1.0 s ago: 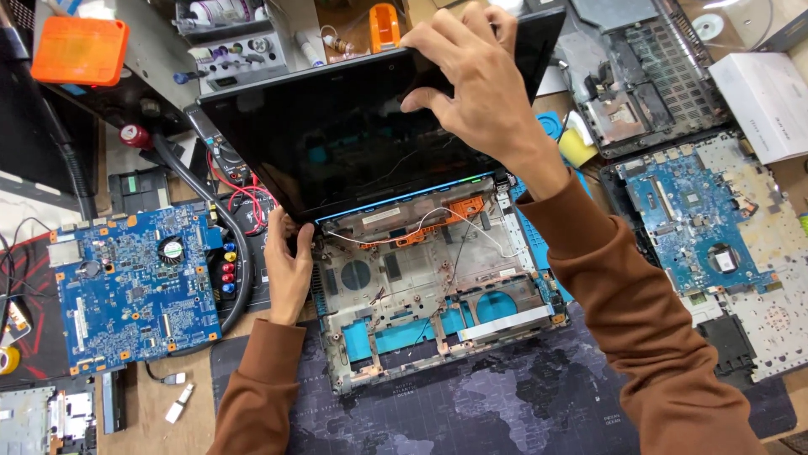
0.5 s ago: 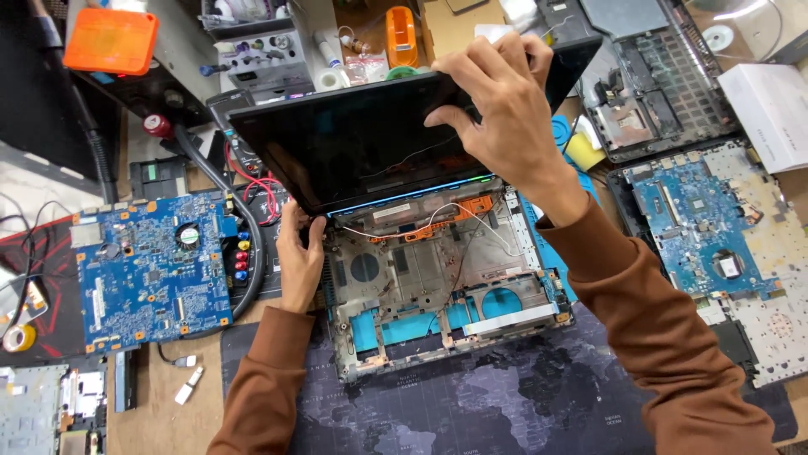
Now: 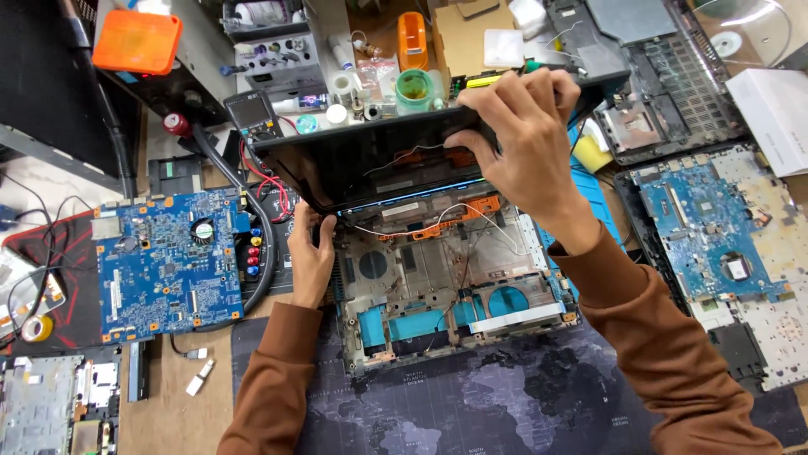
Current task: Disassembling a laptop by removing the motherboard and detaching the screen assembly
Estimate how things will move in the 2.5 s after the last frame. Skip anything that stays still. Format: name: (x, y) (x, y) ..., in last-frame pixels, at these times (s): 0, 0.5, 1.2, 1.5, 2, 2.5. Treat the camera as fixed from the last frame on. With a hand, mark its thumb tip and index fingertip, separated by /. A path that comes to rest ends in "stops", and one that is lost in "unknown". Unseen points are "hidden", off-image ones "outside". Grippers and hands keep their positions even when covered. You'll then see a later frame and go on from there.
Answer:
black laptop screen assembly: (423, 149) (421, 143) (420, 146) (427, 139) (465, 189) (466, 216)
left hand: (329, 215)/(323, 216) (329, 214)/(324, 219) (329, 216)/(324, 217) (327, 217)/(324, 206) (315, 231)/(331, 213) (309, 261)/(326, 216)
right hand: (440, 134)/(465, 108) (441, 125)/(463, 104) (502, 125)/(545, 52) (546, 142)/(562, 101) (558, 168)/(559, 160) (578, 187)/(564, 172)

